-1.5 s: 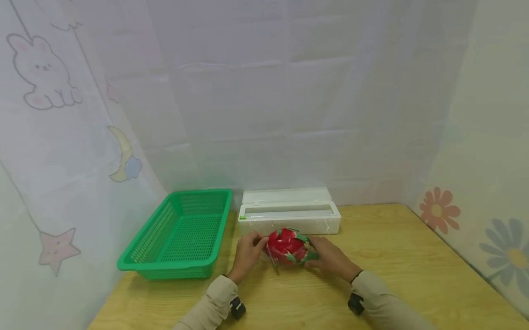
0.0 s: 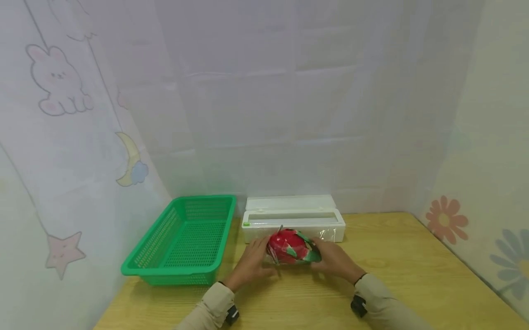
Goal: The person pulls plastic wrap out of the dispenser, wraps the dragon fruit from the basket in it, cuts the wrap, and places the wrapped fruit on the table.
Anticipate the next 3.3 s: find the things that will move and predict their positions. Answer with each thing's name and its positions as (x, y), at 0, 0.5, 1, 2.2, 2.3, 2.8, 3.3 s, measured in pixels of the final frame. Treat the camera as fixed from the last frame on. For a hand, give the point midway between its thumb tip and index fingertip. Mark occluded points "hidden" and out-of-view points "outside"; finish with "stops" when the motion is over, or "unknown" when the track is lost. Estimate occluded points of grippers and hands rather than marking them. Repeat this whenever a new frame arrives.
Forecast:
red dragon fruit: (291, 247) (291, 241) (292, 225) (289, 195) (289, 196) (289, 197) (291, 201)
clear plastic wrap sheet: (291, 242) (291, 238) (293, 226) (290, 205) stops
left hand: (280, 254) (281, 244) (283, 226) (282, 194) stops
right hand: (317, 254) (316, 247) (318, 227) (320, 200) (320, 199) stops

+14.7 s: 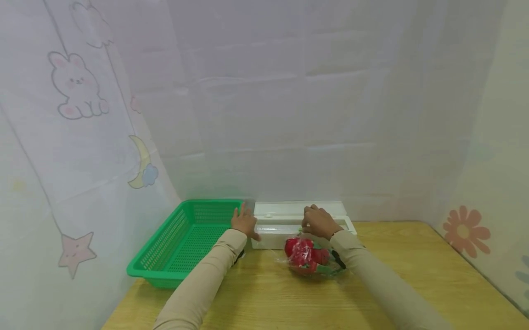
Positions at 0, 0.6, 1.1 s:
small green slide cutter: (303, 229) (305, 230) (321, 230)
right hand: (309, 232) (311, 231) (329, 232)

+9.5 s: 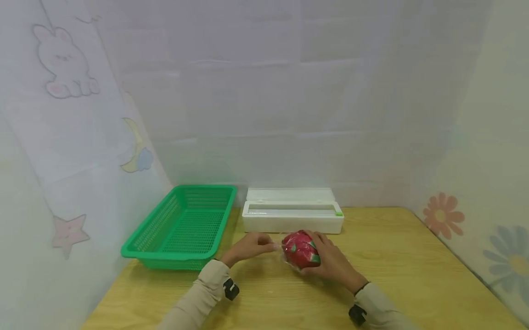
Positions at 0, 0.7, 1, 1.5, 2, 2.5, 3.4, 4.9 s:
left hand: (282, 247) (278, 251) (268, 256) (285, 234) (290, 235) (289, 230) (289, 239) (288, 238)
right hand: (307, 252) (308, 252) (308, 253) (308, 254) (308, 255) (308, 256) (311, 252) (327, 267)

